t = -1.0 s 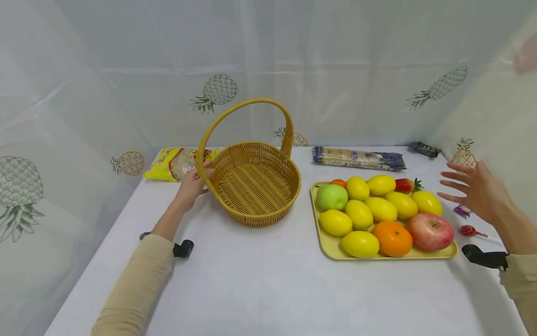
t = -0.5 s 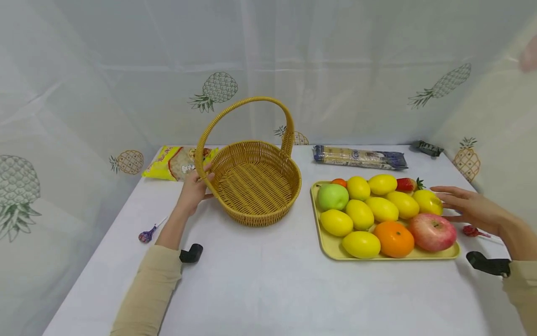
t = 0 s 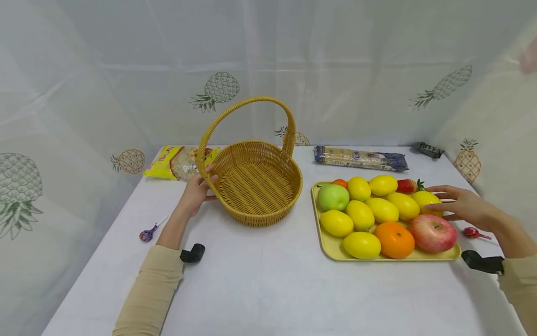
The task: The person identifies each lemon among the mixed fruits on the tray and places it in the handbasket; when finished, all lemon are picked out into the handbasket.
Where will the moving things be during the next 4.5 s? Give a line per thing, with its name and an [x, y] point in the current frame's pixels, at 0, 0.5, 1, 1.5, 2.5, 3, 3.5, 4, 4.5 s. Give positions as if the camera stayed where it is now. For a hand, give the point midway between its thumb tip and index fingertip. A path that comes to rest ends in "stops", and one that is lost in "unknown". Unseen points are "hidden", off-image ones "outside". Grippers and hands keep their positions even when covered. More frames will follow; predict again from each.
yellow lemon: [428, 203] [419, 168] [313, 161] [250, 184] [233, 188] stops
yellow lemon: [404, 205] [404, 205] [404, 205] [404, 205] [404, 205] [404, 205] [404, 205] [404, 206] [402, 177]
right hand: [434, 200] [430, 165] [319, 154] [249, 180] [336, 159] [420, 173] [412, 193] [405, 201] [404, 171]

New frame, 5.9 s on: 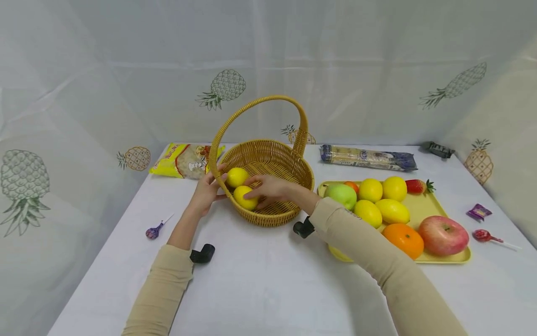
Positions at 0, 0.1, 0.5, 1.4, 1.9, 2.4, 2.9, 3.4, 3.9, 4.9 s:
yellow lemon: [245, 197] [246, 198] [242, 183] stops
yellow lemon: [394, 189] [394, 189] [394, 189] [394, 189] [397, 188] [395, 183] [390, 156] [319, 171] [265, 199] [255, 198]
right hand: [244, 193] [247, 192] [290, 160] [419, 160] [402, 178] [395, 175] [389, 150] [315, 166] [258, 196] [261, 184]

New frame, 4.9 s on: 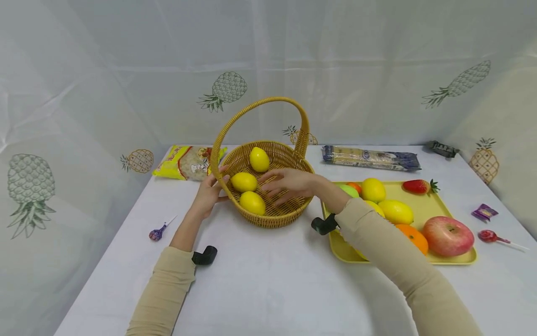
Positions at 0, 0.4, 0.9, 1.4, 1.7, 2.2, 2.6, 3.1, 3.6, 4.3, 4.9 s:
yellow lemon: [373, 190] [373, 190] [373, 190] [372, 191] [372, 190] [371, 161] [321, 166] [279, 197] [270, 206] stops
right hand: [263, 185] [327, 155] [387, 160] [373, 182] [372, 184] [374, 153] [322, 158] [274, 191] [266, 200] [294, 167] [380, 159]

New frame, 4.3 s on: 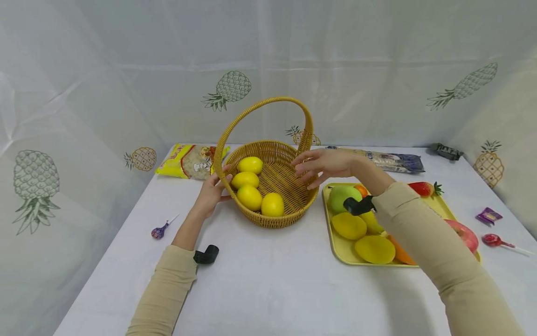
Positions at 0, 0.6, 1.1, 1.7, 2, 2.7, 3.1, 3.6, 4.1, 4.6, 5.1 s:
yellow lemon: [399, 214] [399, 214] [399, 213] [399, 200] [375, 164] [283, 174] [270, 178] [267, 182] stops
right hand: [298, 167] [384, 161] [400, 199] [397, 194] [376, 159] [280, 167] [268, 171] [272, 172] [314, 152] [369, 177] [372, 209]

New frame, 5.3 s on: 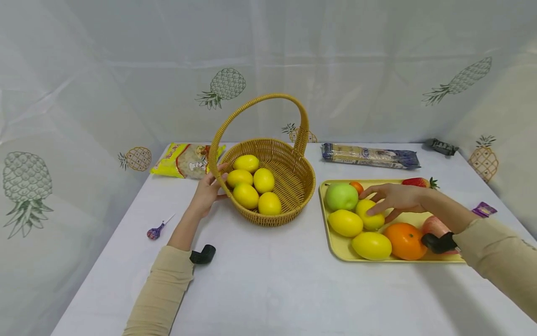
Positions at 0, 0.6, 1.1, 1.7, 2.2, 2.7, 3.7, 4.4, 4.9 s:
yellow lemon: [370, 214] [340, 166] [288, 185] [288, 198] stops
yellow lemon: [345, 223] [345, 223] [345, 223] [345, 223] [345, 223] [345, 223] [343, 224] [300, 171] [283, 172]
right hand: [368, 207] [341, 159] [284, 180] [281, 195] [307, 164] [354, 189] [342, 225] [298, 164] [279, 167]

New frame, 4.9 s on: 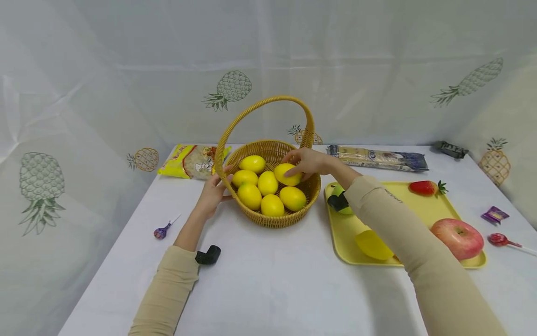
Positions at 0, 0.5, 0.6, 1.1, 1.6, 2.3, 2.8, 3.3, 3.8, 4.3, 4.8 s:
yellow lemon: [373, 245] [373, 245] [373, 245] [373, 245] [373, 245] [375, 244] [365, 229] [303, 167] [279, 162] [273, 161] [274, 164]
right hand: [284, 169] [286, 174] [287, 174] [291, 172] [326, 176] [368, 245] [362, 229] [301, 163] [275, 157] [272, 154] [276, 149]

